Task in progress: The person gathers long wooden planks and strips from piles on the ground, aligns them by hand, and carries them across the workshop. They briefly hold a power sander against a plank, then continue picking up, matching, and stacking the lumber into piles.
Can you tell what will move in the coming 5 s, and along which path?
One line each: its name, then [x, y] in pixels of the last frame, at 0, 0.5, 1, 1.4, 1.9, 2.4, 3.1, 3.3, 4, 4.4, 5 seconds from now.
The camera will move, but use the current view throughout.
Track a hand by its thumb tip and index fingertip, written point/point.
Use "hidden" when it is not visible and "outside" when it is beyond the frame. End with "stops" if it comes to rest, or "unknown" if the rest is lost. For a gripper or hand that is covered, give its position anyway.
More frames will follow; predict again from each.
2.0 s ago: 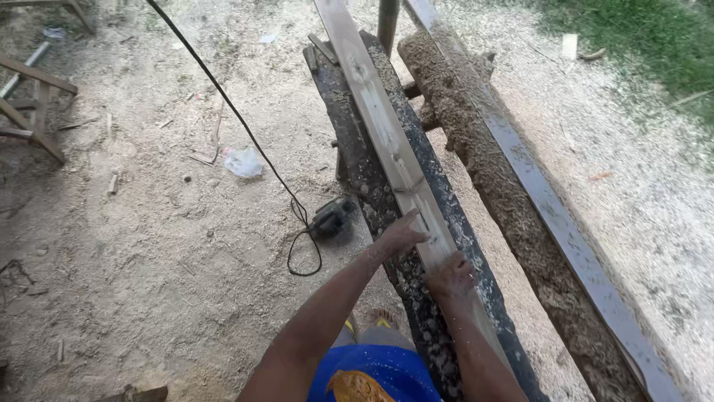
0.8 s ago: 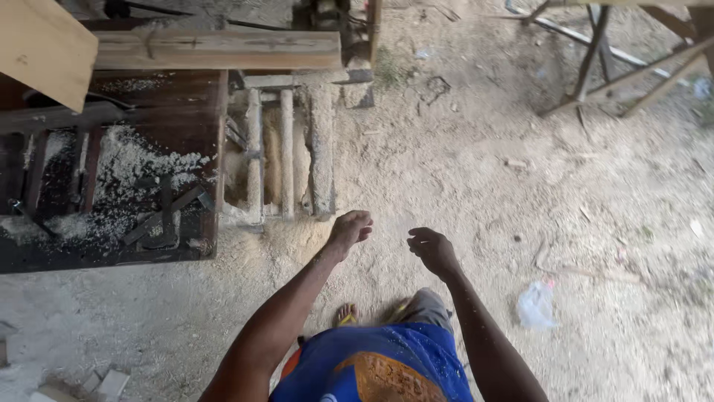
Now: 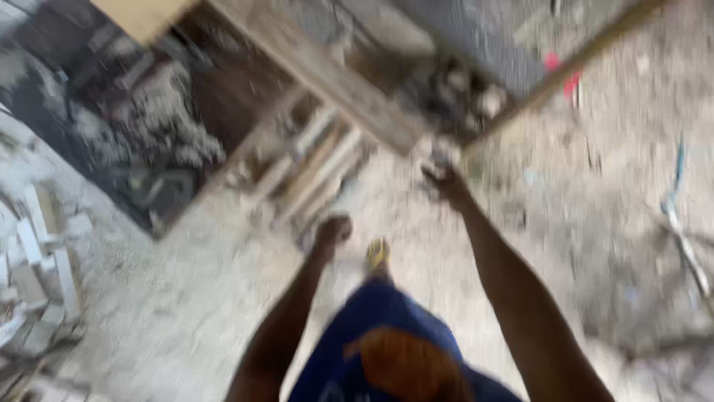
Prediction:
long wooden plank: [307, 65] [299, 58] [319, 79] [375, 154] [447, 241] [528, 294] [600, 380] [611, 375] [630, 363] outside outside
left hand: [352, 211]/[354, 209] [348, 229]/[345, 228] [400, 216]/[395, 216] [444, 263]/[424, 267] [542, 305]/[493, 315] [629, 362]/[604, 351] outside outside outside/[698, 389] outside outside
right hand: [419, 166]/[428, 163] [385, 136]/[393, 123] [394, 165]/[393, 168] [458, 253]/[458, 249] [540, 359]/[541, 314] [635, 382]/[622, 359] outside outside outside outside outside

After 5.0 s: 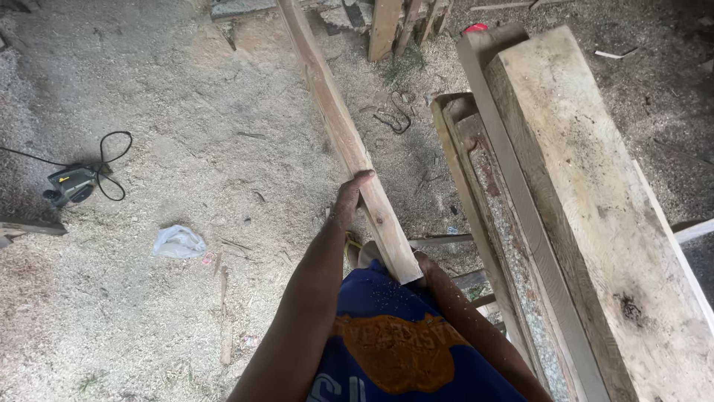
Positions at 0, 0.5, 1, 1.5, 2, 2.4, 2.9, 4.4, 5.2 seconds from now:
long wooden plank: [336, 114] [333, 95] [334, 94] [330, 91] [324, 88] [321, 85] [319, 81] [316, 72] [317, 75]
left hand: [378, 165]/[377, 166] [381, 156]/[382, 160] [383, 149]/[369, 160] [375, 144]/[367, 157] [366, 139]/[357, 153] [361, 136]/[354, 149] [361, 147]/[358, 156] [364, 162]/[368, 170] [367, 158]/[370, 169]
right hand: [392, 244]/[373, 246] [397, 233]/[376, 241] [397, 225]/[376, 236] [389, 218]/[368, 230] [376, 213]/[354, 228] [376, 210]/[355, 226] [378, 206]/[358, 222] [372, 191]/[359, 202] [366, 192]/[358, 201]

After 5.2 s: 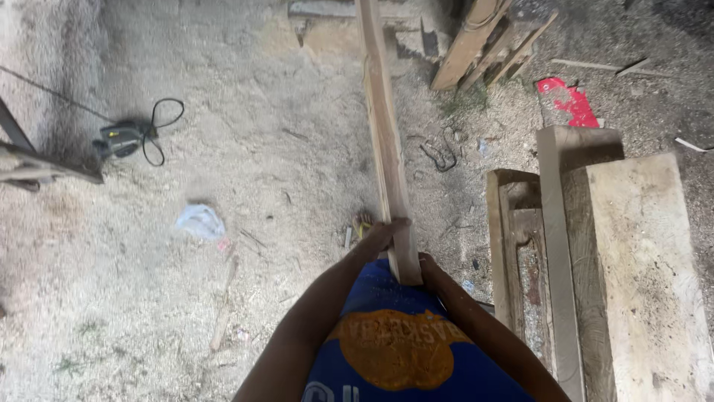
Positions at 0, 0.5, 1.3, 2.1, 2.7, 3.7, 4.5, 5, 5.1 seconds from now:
long wooden plank: [384, 121] [383, 114] [385, 134] [380, 102] [380, 90] [376, 62] [374, 48] [373, 39] [372, 34]
left hand: [411, 220]/[410, 226] [410, 219]/[408, 224] [415, 240]/[410, 247] [408, 206]/[405, 216] [406, 193]/[401, 204] [402, 163]/[397, 180] [401, 150]/[395, 168] [399, 143]/[393, 160] [398, 141]/[394, 158]
right hand: [400, 251]/[389, 256] [405, 253]/[388, 259] [408, 270]/[394, 276] [401, 238]/[388, 244] [399, 225]/[385, 233] [395, 199]/[382, 206] [388, 184]/[377, 192] [390, 173]/[377, 182] [390, 171]/[375, 179]

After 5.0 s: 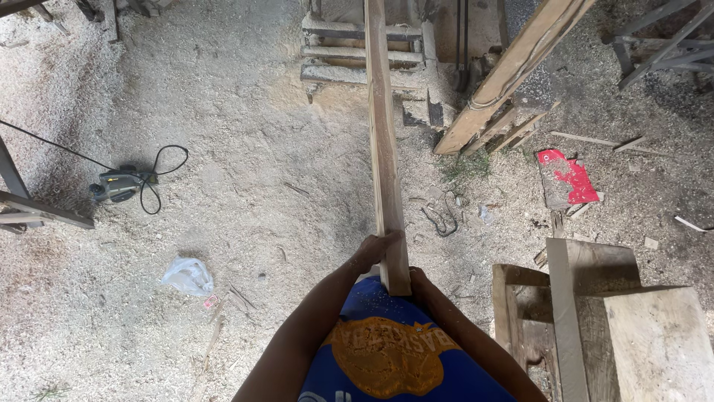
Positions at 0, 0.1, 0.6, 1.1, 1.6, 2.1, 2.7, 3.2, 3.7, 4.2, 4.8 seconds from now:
long wooden plank: [383, 128] [382, 124] [383, 118] [383, 113] [382, 107] [381, 103] [381, 99] [379, 92] [381, 96] [380, 87] [379, 78]
left hand: [403, 232]/[397, 242] [403, 229]/[397, 240] [404, 221]/[398, 234] [401, 212]/[397, 224] [400, 205]/[395, 218] [400, 198]/[393, 213] [400, 192]/[392, 207] [397, 183]/[391, 197] [397, 190]/[391, 198] [397, 185]/[389, 200] [390, 177]/[400, 175]
right hand: [393, 260]/[378, 268] [393, 258]/[377, 264] [395, 252]/[381, 259] [392, 246]/[382, 252] [392, 238]/[381, 246] [392, 231]/[382, 240] [393, 223]/[380, 231] [389, 215]/[377, 222] [386, 220]/[375, 224] [385, 216]/[374, 220] [383, 202]/[373, 207]

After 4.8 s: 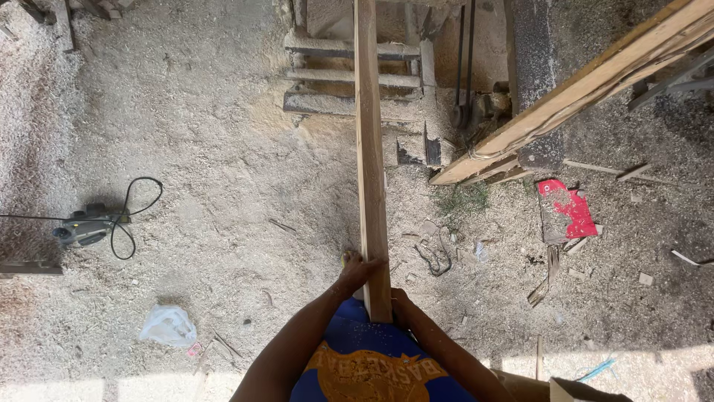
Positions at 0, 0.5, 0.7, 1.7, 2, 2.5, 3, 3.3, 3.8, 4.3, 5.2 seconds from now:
long wooden plank: [369, 145] [369, 137] [368, 136] [369, 124] [368, 113] [367, 103] [367, 97] [368, 89] [369, 80] [367, 71] [372, 60]
left hand: [381, 262]/[392, 256] [379, 252]/[388, 247] [385, 243]/[369, 252] [384, 229]/[363, 236] [384, 221]/[367, 231] [384, 210]/[367, 222] [384, 201]/[368, 211] [383, 194]/[365, 206] [384, 182]/[367, 197] [385, 169]/[367, 185] [386, 155]/[372, 167]
right hand: [373, 291]/[361, 293] [373, 276]/[362, 283] [373, 273]/[361, 279] [372, 258]/[361, 263] [372, 252]/[360, 258] [371, 238]/[360, 245] [372, 231]/[360, 237] [371, 223]/[360, 229] [372, 212]/[360, 220] [372, 198]/[359, 207] [377, 184]/[364, 191]

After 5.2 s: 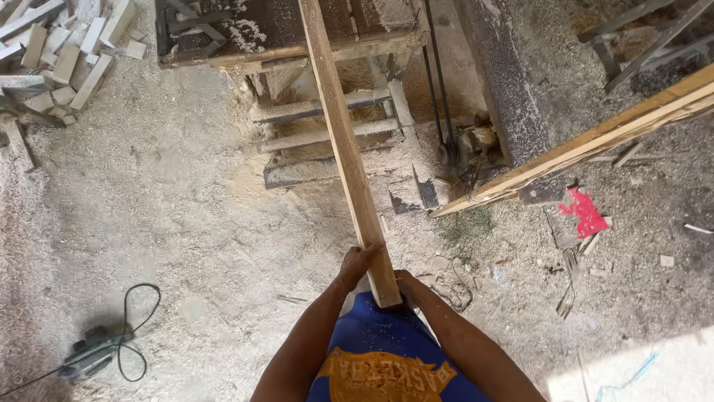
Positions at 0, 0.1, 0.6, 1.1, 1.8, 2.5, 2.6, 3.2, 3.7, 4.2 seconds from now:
long wooden plank: [345, 143] [346, 152] [343, 140] [341, 129] [337, 108] [332, 86] [332, 85] [329, 76] [326, 71] [326, 67]
left hand: [384, 242]/[372, 248] [383, 243]/[374, 247] [380, 237]/[380, 241] [379, 224]/[370, 234] [373, 203]/[364, 215] [369, 184]/[359, 199] [367, 181]/[357, 197] [363, 166]/[353, 183] [360, 157]/[350, 176] [358, 152]/[347, 170]
right hand: [381, 270]/[369, 280] [381, 270]/[369, 279] [375, 265]/[365, 275] [374, 252]/[364, 261] [370, 231]/[360, 240] [367, 214]/[356, 222] [366, 209]/[355, 218] [361, 197]/[351, 206] [359, 188]/[350, 197] [356, 183]/[348, 191]

